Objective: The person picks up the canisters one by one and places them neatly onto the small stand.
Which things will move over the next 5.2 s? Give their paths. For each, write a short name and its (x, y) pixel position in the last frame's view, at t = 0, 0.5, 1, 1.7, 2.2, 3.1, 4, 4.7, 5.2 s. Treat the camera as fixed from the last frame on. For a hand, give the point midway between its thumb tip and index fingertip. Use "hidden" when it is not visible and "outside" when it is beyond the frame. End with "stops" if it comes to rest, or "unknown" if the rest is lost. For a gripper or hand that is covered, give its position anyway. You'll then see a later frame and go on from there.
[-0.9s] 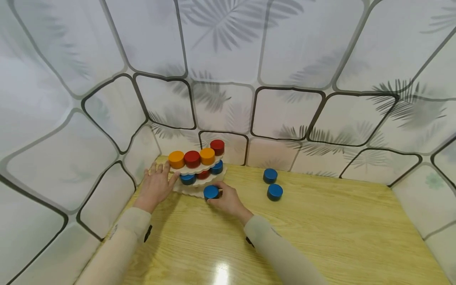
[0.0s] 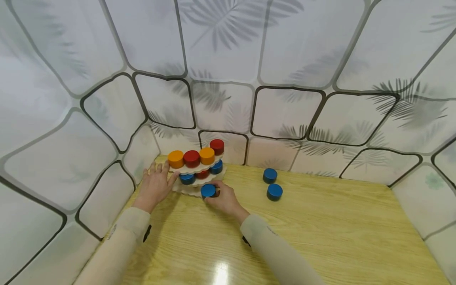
right hand: (208, 191) (208, 191) (210, 192) (206, 190) (203, 190) (203, 190) (232, 183) (269, 178) (274, 184)

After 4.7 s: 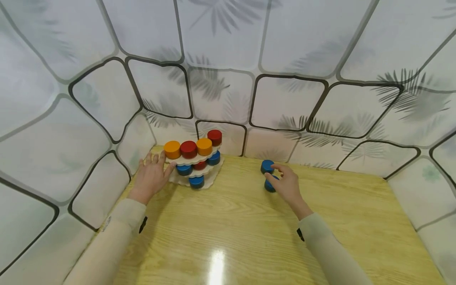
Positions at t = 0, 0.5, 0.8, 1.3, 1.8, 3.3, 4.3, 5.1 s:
blue round canister: (271, 185) (272, 183) (273, 183) (272, 183) (268, 182) (233, 180) (217, 180) (210, 179)
right hand: (267, 169) (272, 175) (272, 178) (272, 182) (268, 181) (233, 179) (216, 179) (210, 178)

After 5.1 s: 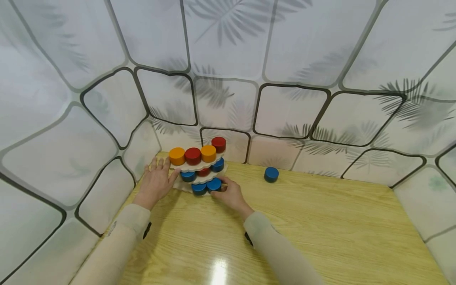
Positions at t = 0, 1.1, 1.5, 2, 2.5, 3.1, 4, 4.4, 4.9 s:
right hand: (214, 184) (212, 182) (212, 182) (218, 182) (237, 178) (259, 174) (273, 173) (272, 173) (268, 173)

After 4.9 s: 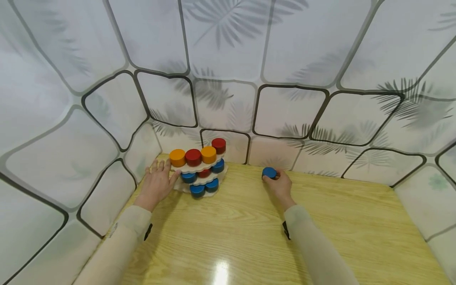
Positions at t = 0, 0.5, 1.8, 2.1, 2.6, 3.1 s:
blue round canister: (269, 173) (252, 173) (226, 176) (224, 175) (223, 174) hidden
right hand: (269, 174) (252, 173) (225, 175) (222, 175) (222, 173) unknown

